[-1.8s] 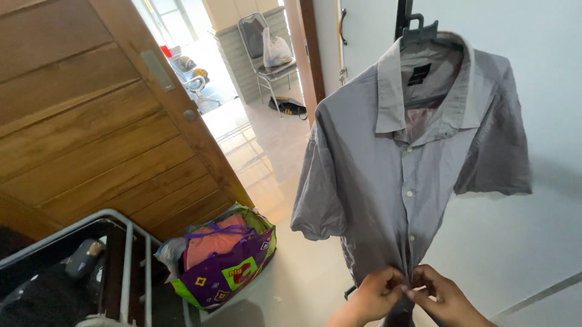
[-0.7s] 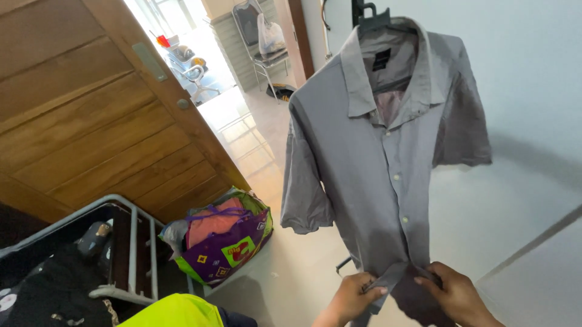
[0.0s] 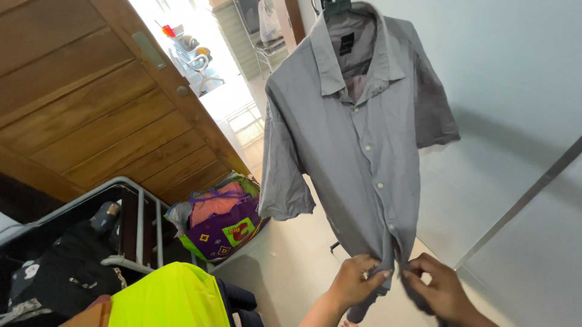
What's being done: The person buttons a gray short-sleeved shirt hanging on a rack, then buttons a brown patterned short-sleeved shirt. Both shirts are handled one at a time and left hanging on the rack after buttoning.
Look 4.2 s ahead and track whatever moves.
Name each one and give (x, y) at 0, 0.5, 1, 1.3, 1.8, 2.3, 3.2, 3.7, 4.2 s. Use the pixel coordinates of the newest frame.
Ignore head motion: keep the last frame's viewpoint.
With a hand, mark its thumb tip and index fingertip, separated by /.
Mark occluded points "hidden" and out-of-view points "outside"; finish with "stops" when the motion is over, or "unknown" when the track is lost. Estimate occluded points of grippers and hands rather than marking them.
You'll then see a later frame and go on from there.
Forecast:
left hand: (388, 274)/(380, 273) (393, 279)/(387, 282) (392, 279)/(377, 284) (395, 278)/(377, 284) (388, 275)/(379, 278) (393, 273)/(378, 279) (398, 269)/(378, 279) (396, 272)/(384, 277) (400, 275)/(389, 257)
right hand: (405, 273)/(407, 275) (402, 276)/(403, 281) (399, 277)/(411, 284) (399, 278)/(404, 281) (400, 273)/(400, 259) (406, 270)/(401, 269) (408, 275)/(403, 263) (405, 272)/(403, 262) (408, 274)/(407, 271)

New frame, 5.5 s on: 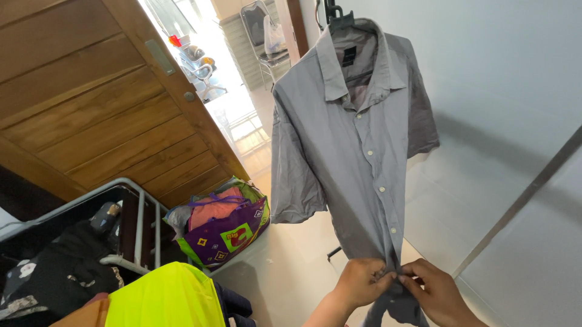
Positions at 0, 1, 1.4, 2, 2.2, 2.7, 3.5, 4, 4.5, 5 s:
gray short-sleeved shirt: (362, 154) (358, 157) (360, 157) (361, 158) (360, 158) (362, 158) (366, 172) (367, 180) (373, 183) (383, 191)
left hand: (391, 276)/(372, 281) (388, 272)/(395, 268) (392, 278)/(397, 272) (399, 277)/(401, 271) (390, 271)/(390, 269) (395, 283)/(369, 236) (370, 299)/(375, 293) (362, 304)/(362, 296) (405, 321)/(398, 317) (435, 323)/(430, 323)
right hand: (403, 277)/(400, 278) (400, 282)/(397, 271) (399, 281)/(401, 267) (407, 291)/(404, 279) (406, 278)/(402, 268) (405, 282)/(398, 279) (423, 312)/(415, 295) (446, 306)/(451, 319) (451, 309)/(452, 314) (439, 317)/(438, 317)

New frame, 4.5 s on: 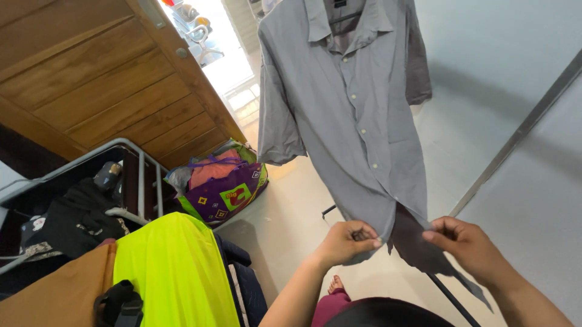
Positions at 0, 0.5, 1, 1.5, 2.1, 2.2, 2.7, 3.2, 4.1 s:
gray short-sleeved shirt: (355, 114) (364, 121) (359, 118) (360, 117) (347, 108) (345, 106) (331, 87) (326, 46) (322, 25)
left hand: (380, 244)/(375, 242) (407, 243)/(404, 244) (404, 241)/(405, 245) (406, 241)/(413, 230) (395, 223)/(383, 228) (384, 222)/(384, 223) (361, 208)/(371, 203) (305, 136)/(303, 137) outside
right hand: (424, 234)/(425, 239) (412, 240)/(412, 241) (410, 248)/(409, 242) (415, 248)/(415, 238) (409, 232)/(412, 231) (408, 223)/(401, 228) (389, 200)/(385, 204) (384, 165)/(383, 168) outside

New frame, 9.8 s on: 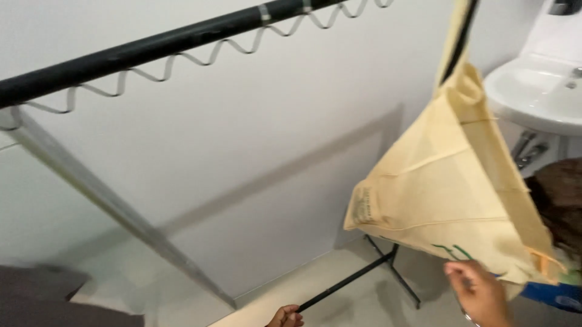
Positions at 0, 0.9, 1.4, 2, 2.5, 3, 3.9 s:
brown patterned shirt: (559, 204) (559, 204) (541, 293) outside outside outside (407, 319)
right hand: (453, 274)/(450, 268) outside outside outside/(395, 279) outside outside/(398, 314) (499, 308)/(478, 274)

